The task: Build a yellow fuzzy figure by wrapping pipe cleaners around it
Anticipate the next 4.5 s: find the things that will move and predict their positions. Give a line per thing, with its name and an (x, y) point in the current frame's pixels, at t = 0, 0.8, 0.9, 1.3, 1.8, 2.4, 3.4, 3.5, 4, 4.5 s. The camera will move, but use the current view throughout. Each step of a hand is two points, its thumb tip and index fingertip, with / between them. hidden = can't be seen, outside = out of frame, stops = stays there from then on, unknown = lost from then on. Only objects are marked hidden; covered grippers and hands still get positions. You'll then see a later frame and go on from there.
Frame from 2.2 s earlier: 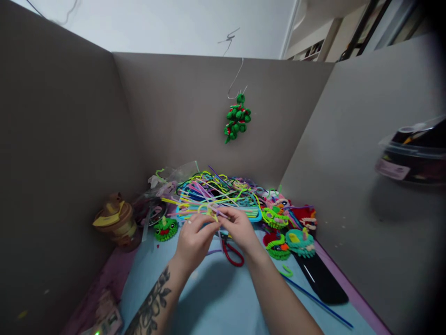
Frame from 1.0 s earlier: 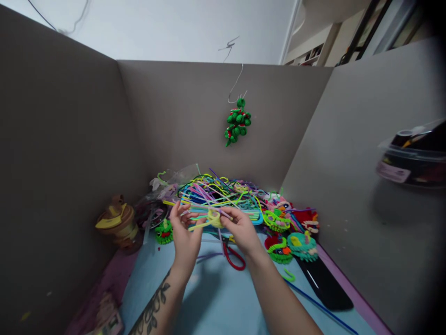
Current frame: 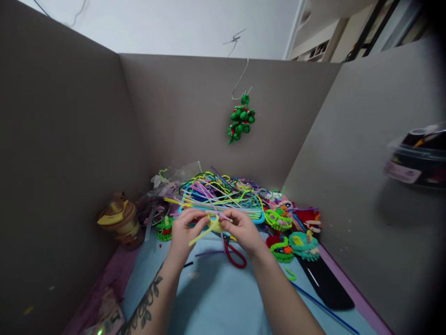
left hand: (208, 218)/(208, 217) (212, 220)/(208, 220) (213, 220)/(206, 218) (216, 220)/(206, 213) (216, 222)/(204, 215) (213, 222)/(207, 208) (215, 217)/(209, 219) (217, 218)/(208, 221) (218, 221)/(209, 218) (210, 214)/(204, 217)

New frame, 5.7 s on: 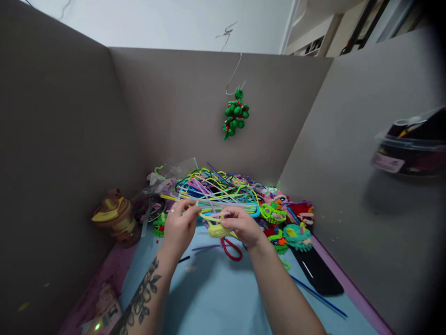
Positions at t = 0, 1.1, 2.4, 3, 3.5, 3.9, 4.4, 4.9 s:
yellow and lilac pipe cleaner figure: (217, 228) (212, 219) (209, 218) (207, 217) (206, 219) stops
right hand: (220, 224)/(224, 223) (219, 216)/(217, 211) (213, 219)/(212, 218) (212, 219)/(212, 212) (209, 226)/(207, 219) (209, 226)/(209, 219) stops

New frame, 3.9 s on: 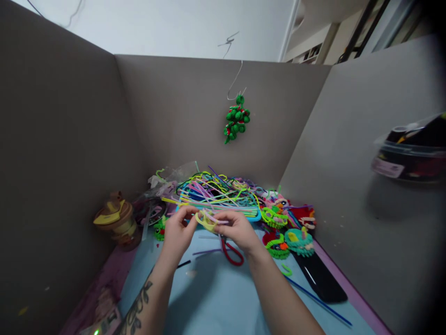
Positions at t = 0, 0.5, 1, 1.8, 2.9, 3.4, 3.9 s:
left hand: (200, 214)/(199, 213) (202, 213)/(197, 211) (204, 214)/(199, 214) (208, 213)/(201, 214) (207, 218)/(211, 215) (210, 218)/(207, 214) (210, 221)/(202, 218)

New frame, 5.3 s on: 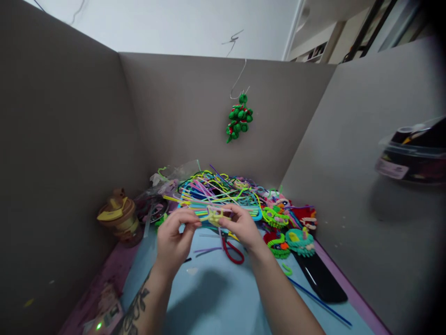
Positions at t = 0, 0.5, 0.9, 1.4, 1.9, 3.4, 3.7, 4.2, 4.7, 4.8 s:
left hand: (197, 221)/(199, 222) (209, 217)/(209, 215) (212, 220)/(212, 222) (213, 218)/(210, 222) (218, 221)/(218, 221) (205, 208)/(205, 211) (204, 210)/(202, 209) (212, 213)/(205, 217) (213, 216)/(208, 218) (214, 217)/(209, 220)
right hand: (216, 220)/(218, 213) (214, 223)/(216, 221) (215, 227)/(218, 226) (217, 225)/(218, 224) (220, 221)/(224, 222) (233, 212)/(232, 211) (228, 216)/(228, 215) (230, 217)/(225, 214) (221, 221)/(222, 220) (221, 221)/(223, 221)

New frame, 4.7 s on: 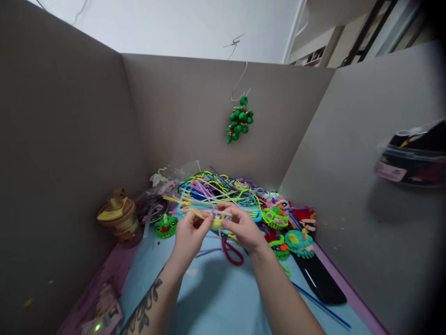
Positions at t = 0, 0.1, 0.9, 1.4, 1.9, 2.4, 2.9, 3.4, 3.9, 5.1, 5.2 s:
left hand: (213, 217)/(208, 219) (214, 218)/(209, 220) (211, 213)/(204, 209) (202, 209)/(190, 204) (207, 218)/(210, 214) (204, 218)/(205, 220) (207, 217)/(203, 214) (207, 216)/(205, 209) (207, 214)/(207, 208) (211, 219)/(212, 213) (212, 219)/(212, 212)
right hand: (222, 222)/(222, 221) (221, 222)/(223, 222) (220, 221)/(223, 223) (219, 219)/(221, 220) (221, 216)/(221, 217) (216, 223)/(216, 214) (213, 224)/(218, 223) (213, 223)/(211, 223) (218, 217)/(219, 216) stops

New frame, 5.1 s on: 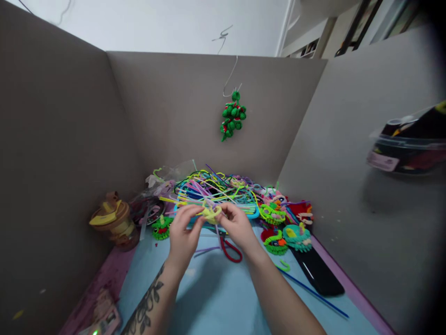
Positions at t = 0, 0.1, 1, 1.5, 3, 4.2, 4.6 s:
left hand: (205, 218)/(207, 212) (206, 219)/(206, 212) (211, 226)/(210, 225) (209, 223)/(209, 212) (204, 217)/(207, 214) (208, 220)/(207, 217) (202, 209)/(201, 217)

